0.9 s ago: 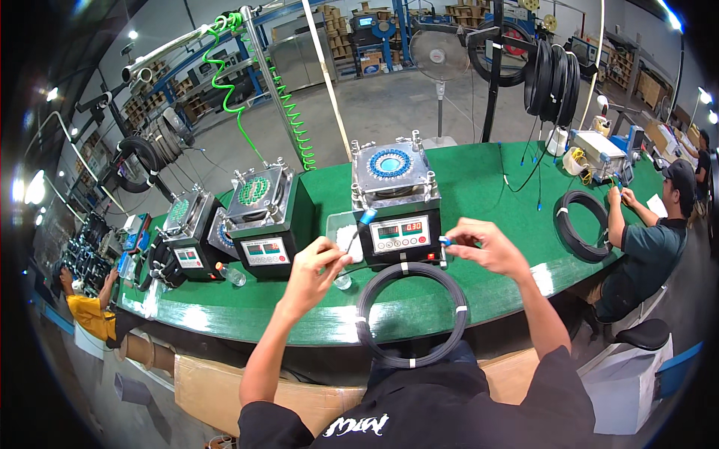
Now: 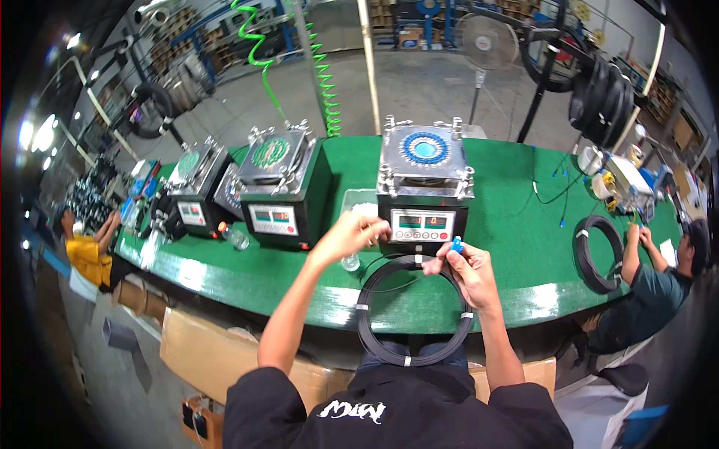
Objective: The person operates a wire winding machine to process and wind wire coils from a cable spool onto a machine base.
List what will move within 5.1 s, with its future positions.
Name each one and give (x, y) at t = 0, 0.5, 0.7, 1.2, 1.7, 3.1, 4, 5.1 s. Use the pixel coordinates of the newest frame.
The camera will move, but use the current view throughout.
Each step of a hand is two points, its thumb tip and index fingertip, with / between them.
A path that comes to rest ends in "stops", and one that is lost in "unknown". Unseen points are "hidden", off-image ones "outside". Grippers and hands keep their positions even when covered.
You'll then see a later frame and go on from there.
left hand: (385, 229)/(386, 233) (371, 230)/(373, 222) (367, 226)/(368, 225) (372, 218)/(375, 213) (412, 246)/(415, 238) (364, 223)/(368, 215) (399, 222)/(400, 220) (428, 247)/(431, 244)
right hand: (450, 251)/(436, 254) (449, 264)/(440, 250) (450, 264)/(448, 254) (440, 258)/(435, 252) (432, 257)/(427, 252) (447, 253)/(441, 249) (437, 257)/(430, 253) (434, 258)/(429, 257)

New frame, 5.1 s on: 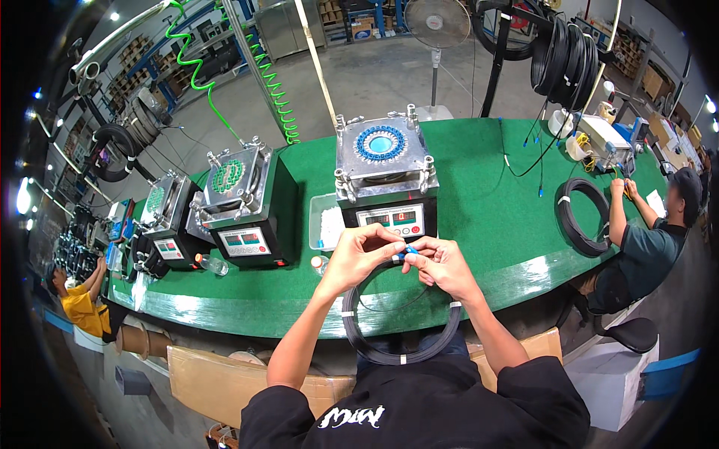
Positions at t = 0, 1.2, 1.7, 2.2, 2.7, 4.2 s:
black cable coil with white ties and blue connectors: (401, 306) (402, 308) (402, 308) (513, 208) (497, 34) (496, 38)
left hand: (399, 246)/(402, 243) (358, 318)/(343, 291) (355, 322)/(342, 291) (409, 223)/(391, 149) (425, 28)/(408, 1) (461, 37)/(452, 18)
right hand: (408, 256)/(403, 256) (426, 314)/(427, 295) (457, 297)/(458, 281) (578, 231)/(599, 192) (553, 60)/(570, 42) (529, 57)/(546, 47)

